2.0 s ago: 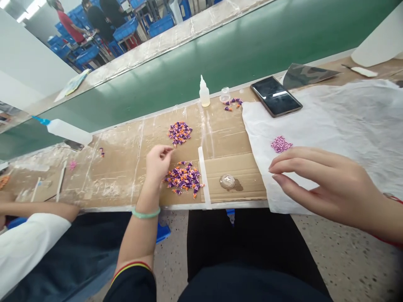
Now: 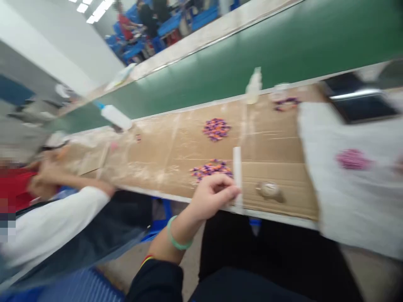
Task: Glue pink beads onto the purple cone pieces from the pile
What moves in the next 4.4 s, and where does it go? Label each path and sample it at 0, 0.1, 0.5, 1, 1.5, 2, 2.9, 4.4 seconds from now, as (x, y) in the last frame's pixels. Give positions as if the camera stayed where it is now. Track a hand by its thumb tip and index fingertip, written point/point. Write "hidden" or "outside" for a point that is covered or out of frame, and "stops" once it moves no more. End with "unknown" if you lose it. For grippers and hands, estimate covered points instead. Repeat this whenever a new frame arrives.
purple cone piece with orange tip: hidden hidden hidden (332, 252) (334, 232) (329, 228) (308, 220) (246, 196)
tiny pink bead: hidden hidden hidden hidden hidden hidden (317, 209) (269, 187)
left hand: (248, 192)/(236, 198) (261, 193)/(251, 196) (348, 235)/(343, 199) (368, 245)/(343, 223) (363, 221)/(338, 214) (361, 217)/(325, 216) (311, 207)/(306, 213) (250, 200)/(242, 197)

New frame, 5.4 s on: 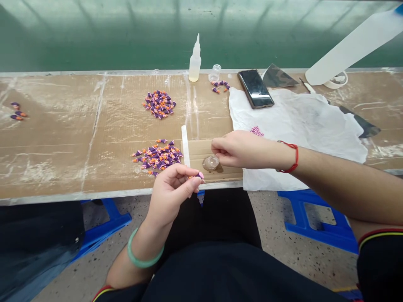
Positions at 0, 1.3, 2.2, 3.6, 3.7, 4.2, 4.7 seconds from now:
purple cone piece with orange tip: hidden hidden hidden (159, 115) (160, 118) (165, 148) (170, 156)
left hand: (203, 178)/(196, 177) (210, 181)/(203, 176) (212, 177)/(203, 173) (162, 119)/(163, 115) (164, 123)/(162, 120) (173, 151)/(166, 150) (175, 159)/(172, 159)
right hand: (219, 157)/(226, 157) (215, 177)/(220, 183) (215, 172)/(222, 177) (279, 123)/(276, 126) (284, 123)/(279, 126) (267, 135)/(264, 136) (264, 136)/(262, 137)

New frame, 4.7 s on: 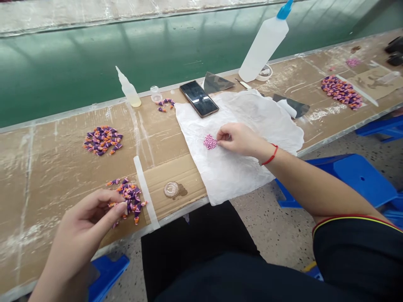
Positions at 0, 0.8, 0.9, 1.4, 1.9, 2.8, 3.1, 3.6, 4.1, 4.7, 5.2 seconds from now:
purple cone piece with orange tip: (118, 205) (120, 211) (119, 211) (120, 212) (120, 212) (193, 209) (199, 219) (197, 220) (196, 219) (194, 218) (184, 222)
tiny pink bead: hidden hidden hidden hidden (217, 138) (205, 190) hidden hidden hidden hidden (196, 218)
left hand: (126, 206)/(123, 207) (124, 211)/(125, 213) (124, 210)/(125, 212) (125, 213)/(125, 215) (125, 213)/(126, 213) (199, 201)/(199, 198) (208, 209)/(203, 210) (203, 205)/(196, 211) (204, 206)/(196, 214) (199, 206)/(192, 216) (193, 219)/(189, 230)
right hand: (220, 143)/(219, 144) (222, 143)/(219, 145) (222, 142)/(219, 143) (220, 138)/(218, 141) (221, 137)/(219, 139) (206, 188)/(214, 195) (203, 200)/(209, 214) (208, 200)/(211, 212) (206, 206)/(213, 217) (204, 205)/(210, 214) (204, 210)/(206, 220)

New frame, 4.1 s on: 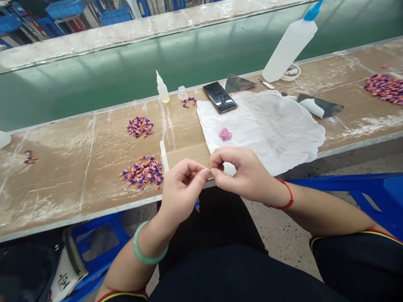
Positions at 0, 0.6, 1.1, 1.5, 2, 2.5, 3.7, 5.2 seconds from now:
purple cone piece with orange tip: (204, 179) (203, 179) (195, 180) (188, 180) (174, 185) (166, 191) (161, 188) (167, 188)
tiny pink bead: hidden hidden (204, 176) (202, 173) (198, 169) hidden (174, 185) hidden
left hand: (212, 169)/(205, 177) (208, 169)/(202, 179) (202, 176)/(198, 184) (197, 177)/(199, 187) (177, 177)/(175, 182) (170, 191)/(168, 194) (164, 191)/(161, 190) (170, 192)/(165, 190)
right hand: (214, 172)/(218, 179) (212, 171)/(215, 177) (211, 172)/(212, 178) (207, 177)/(208, 182) (201, 168)/(207, 172) (193, 165)/(197, 162) (179, 184)/(178, 188) (177, 184)/(179, 194)

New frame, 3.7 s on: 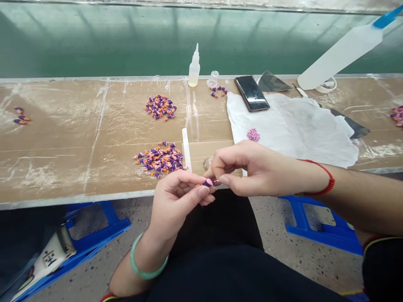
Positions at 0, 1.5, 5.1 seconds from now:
purple cone piece with orange tip: (207, 183) (217, 184) hidden
left hand: (213, 187)/(205, 185) (224, 190)/(213, 186) (150, 168)/(145, 173)
right hand: (222, 181)/(223, 186) (224, 181)/(226, 193) (248, 129)/(250, 131)

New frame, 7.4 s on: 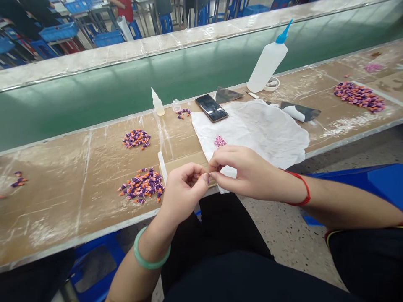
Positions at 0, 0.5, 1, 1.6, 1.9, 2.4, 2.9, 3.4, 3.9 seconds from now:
purple cone piece with orange tip: (198, 179) (205, 180) (196, 178) (186, 179) (169, 185) (164, 192) (167, 190) (171, 193) (173, 193)
tiny pink bead: hidden hidden hidden (199, 172) hidden hidden hidden (178, 190) (180, 191)
left hand: (209, 175)/(207, 182) (214, 172)/(202, 180) (202, 176)/(203, 185) (187, 173)/(186, 175) (172, 187)/(168, 188) (170, 196)/(164, 195) (171, 192)/(167, 193) (176, 199)/(169, 197) (178, 199)/(171, 197)
right hand: (214, 173)/(219, 180) (210, 175)/(215, 183) (211, 174)/(214, 178) (201, 173)/(206, 178) (194, 172)/(200, 173) (190, 173)/(195, 175) (189, 175)/(194, 177) (178, 193)/(184, 194) (178, 193)/(186, 196)

